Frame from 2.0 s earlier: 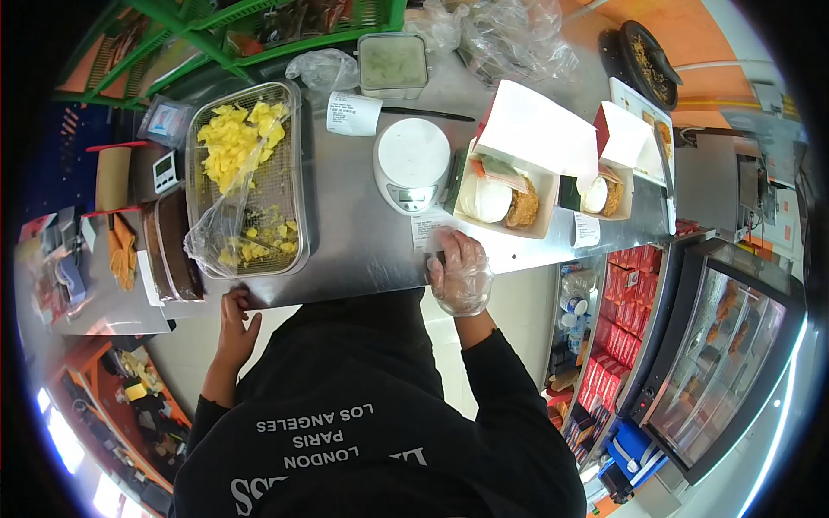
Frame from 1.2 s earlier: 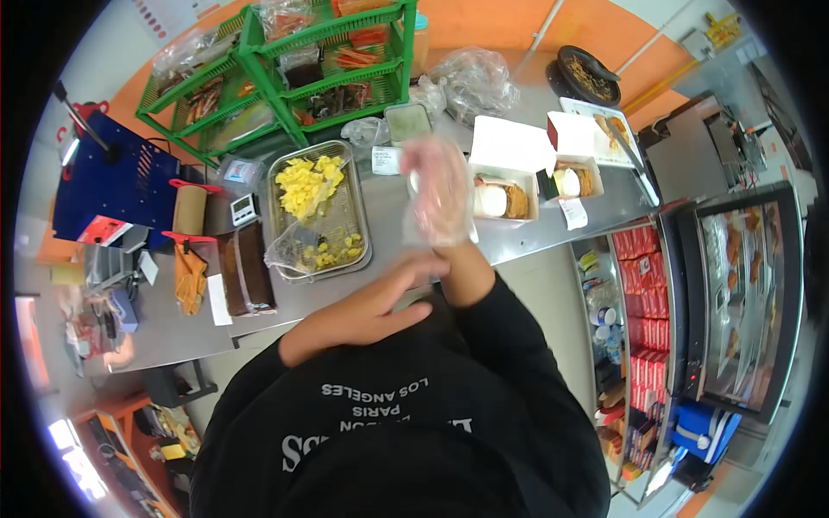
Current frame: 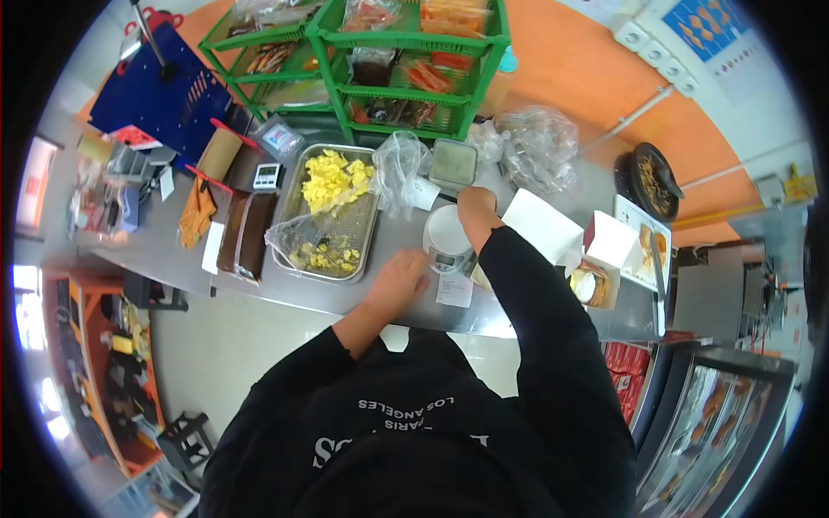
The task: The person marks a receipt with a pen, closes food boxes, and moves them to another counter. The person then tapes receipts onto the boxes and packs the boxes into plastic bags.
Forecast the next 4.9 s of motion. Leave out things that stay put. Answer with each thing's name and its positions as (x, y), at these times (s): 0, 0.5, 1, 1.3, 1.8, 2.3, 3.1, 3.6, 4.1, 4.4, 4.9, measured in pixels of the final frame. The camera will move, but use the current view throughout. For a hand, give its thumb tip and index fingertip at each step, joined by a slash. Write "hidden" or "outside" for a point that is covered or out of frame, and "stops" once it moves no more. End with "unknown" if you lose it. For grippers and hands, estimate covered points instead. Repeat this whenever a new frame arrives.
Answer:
black pen: (449, 198) (427, 193) (492, 332) (517, 265) (519, 274) (490, 337) (469, 295) (475, 301) (477, 302) (479, 305) (472, 305)
orange sauce packet: (509, 256) (509, 256) (509, 256) (504, 254) (495, 260) (486, 254) stops
left hand: (424, 273)/(423, 256) (445, 296)/(448, 277) (440, 301)/(439, 277) stops
right hand: (466, 207)/(465, 203) (457, 207)/(458, 200) (477, 303)/(472, 300) (509, 258)/(511, 253) (500, 262)/(514, 261) (485, 323)/(480, 303) (449, 287)/(447, 283) (453, 290)/(451, 285) (455, 293)/(454, 287) (459, 292)/(458, 288) (452, 295)/(452, 291)

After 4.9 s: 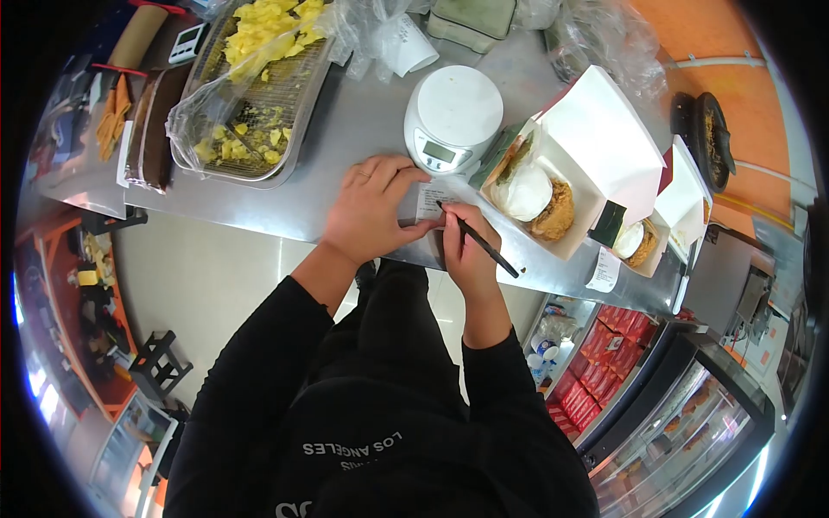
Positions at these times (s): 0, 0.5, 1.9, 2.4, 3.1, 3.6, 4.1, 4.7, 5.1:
black pen: (477, 238) (476, 241) (583, 375) (651, 320) (641, 291) (638, 300) stops
left hand: (423, 221)/(423, 178) (417, 220)/(422, 178) (425, 228)/(425, 189) (594, 299)/(605, 276) (593, 287)/(607, 258) stops
right hand: (446, 215)/(447, 209) (444, 216)/(444, 210) (552, 323)/(549, 320) (621, 290)/(625, 286) (605, 276)/(607, 268) (606, 280)/(609, 273) stops

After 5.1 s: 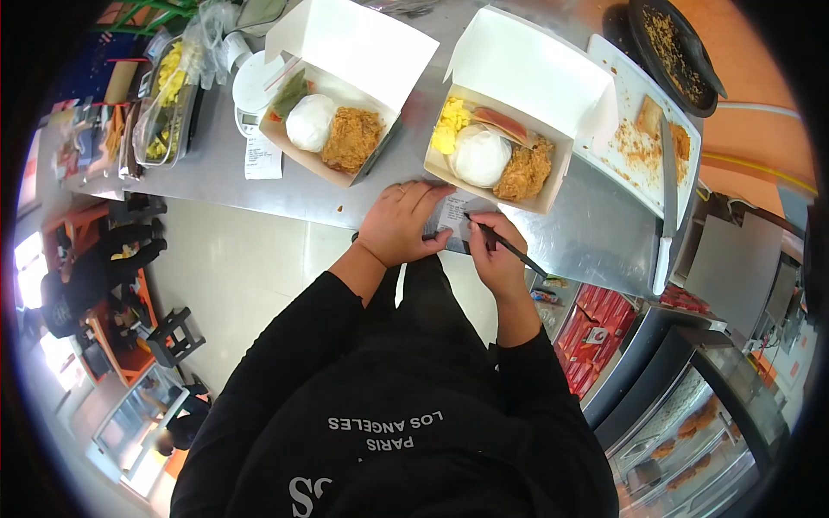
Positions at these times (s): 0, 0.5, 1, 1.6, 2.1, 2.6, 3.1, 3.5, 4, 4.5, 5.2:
black pen: (506, 245) (513, 245) (512, 248) (511, 244) (522, 233) (619, 239) (561, 210) stops
red takeaway box with chicken and rice: (330, 126) (330, 126) (330, 126) (330, 126) (330, 126) (330, 126) (330, 126) (327, 119) (321, 129) (309, 142) (317, 132)
white paper receipt: (263, 158) (263, 158) (263, 158) (263, 158) (263, 158) (263, 158) (263, 158) (259, 149) (245, 154) hidden hidden
left hand: (444, 229)/(449, 188) (444, 229)/(449, 188) (444, 231)/(448, 189) (443, 231)/(449, 190) (443, 233)/(452, 189) (448, 239)/(451, 196) (290, 266)/(278, 244) (250, 195)/(241, 166) (216, 168)/(227, 129) (246, 138)/(266, 101) (226, 82)/(269, 90)
right hand: (471, 226)/(473, 219) (478, 224)/(481, 215) (474, 229)/(478, 220) (472, 233)/(474, 224) (501, 218)/(506, 214) (585, 252)/(582, 257) (553, 210)/(572, 222) (355, 173)/(375, 158) (358, 129)/(398, 107) (342, 180)/(334, 133) (382, 100)/(373, 101)

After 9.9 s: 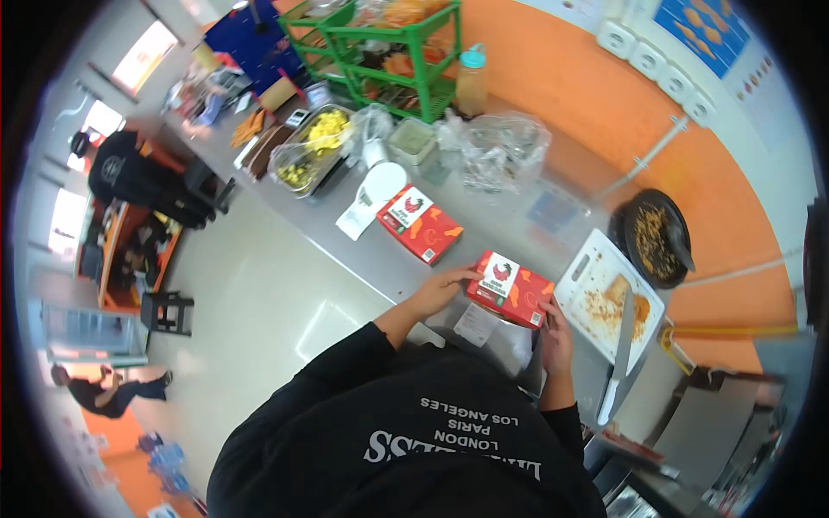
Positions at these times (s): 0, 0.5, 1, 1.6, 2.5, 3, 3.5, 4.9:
red takeaway box with chicken and rice: (420, 224) (420, 224) (420, 224) (420, 224) (420, 224) (420, 224) (426, 226) (297, 181)
red takeaway box with chicken, rice and egg: (510, 289) (512, 288) (510, 293) (507, 290) (520, 252) (520, 252) (516, 250) (496, 243)
white paper receipt: (355, 220) (355, 220) (355, 220) (355, 220) (359, 220) (342, 235) (417, 213) (273, 180)
white paper receipt: (475, 325) (475, 325) (475, 325) (475, 325) (480, 317) (512, 254) (508, 243) (508, 242)
left hand: (464, 285)/(479, 271) (485, 265)/(476, 266) (477, 301)/(489, 270) (471, 314)/(489, 296) (349, 215)/(332, 200) (339, 227)/(339, 207) (408, 221)/(395, 182) (258, 175)/(270, 173)
right hand: (548, 318)/(541, 302) (552, 288)/(540, 290) (529, 316)/(537, 287) (521, 326)/(528, 297) (490, 305)/(508, 298) (519, 251)/(516, 242) (480, 244)/(494, 232) (311, 179)/(317, 171)

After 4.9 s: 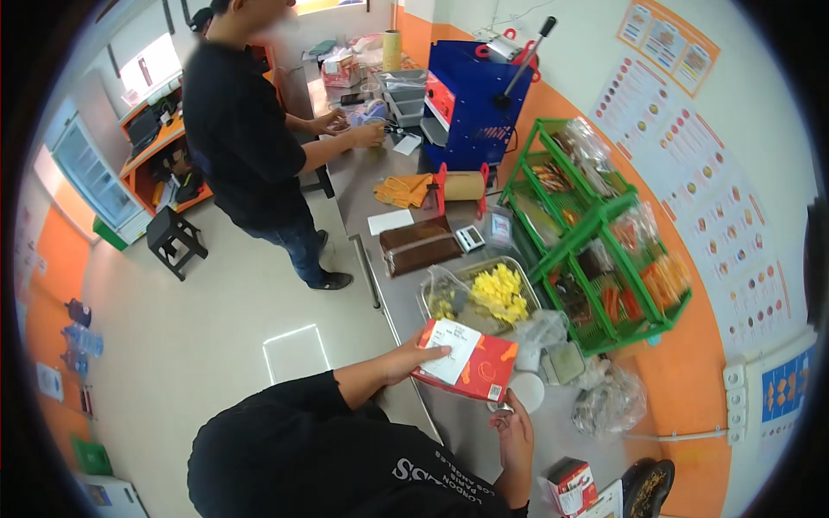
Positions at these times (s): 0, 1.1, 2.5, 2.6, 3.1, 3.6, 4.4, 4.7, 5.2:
red takeaway box with chicken and rice: (466, 360) (381, 207) stops
red takeaway box with chicken, rice and egg: (570, 487) (570, 487) (572, 487) (569, 483) (536, 451) (537, 445) (501, 415) stops
white paper receipt: (449, 351) (369, 204) (363, 202) (363, 202) (363, 202) (363, 202) (370, 199) (381, 203) (385, 204)
white paper receipt: (582, 492) (582, 492) (574, 488) (574, 484) (541, 456) (541, 447) (499, 419) stops
left hand: (446, 345)/(442, 328) (369, 203)/(343, 205) (376, 313)/(358, 295) (380, 315)/(359, 295) (360, 297)/(341, 277) (351, 220)/(344, 206) (361, 202)/(358, 185) (374, 207)/(365, 189) (377, 215)/(378, 193)
right hand: (512, 413)/(509, 391) (520, 403)/(531, 388) (554, 506)/(591, 483) (556, 494)/(586, 482) (521, 470)/(556, 456) (506, 469)/(556, 450) (435, 348)/(477, 307) (442, 342)/(478, 301) (451, 340)/(485, 302)

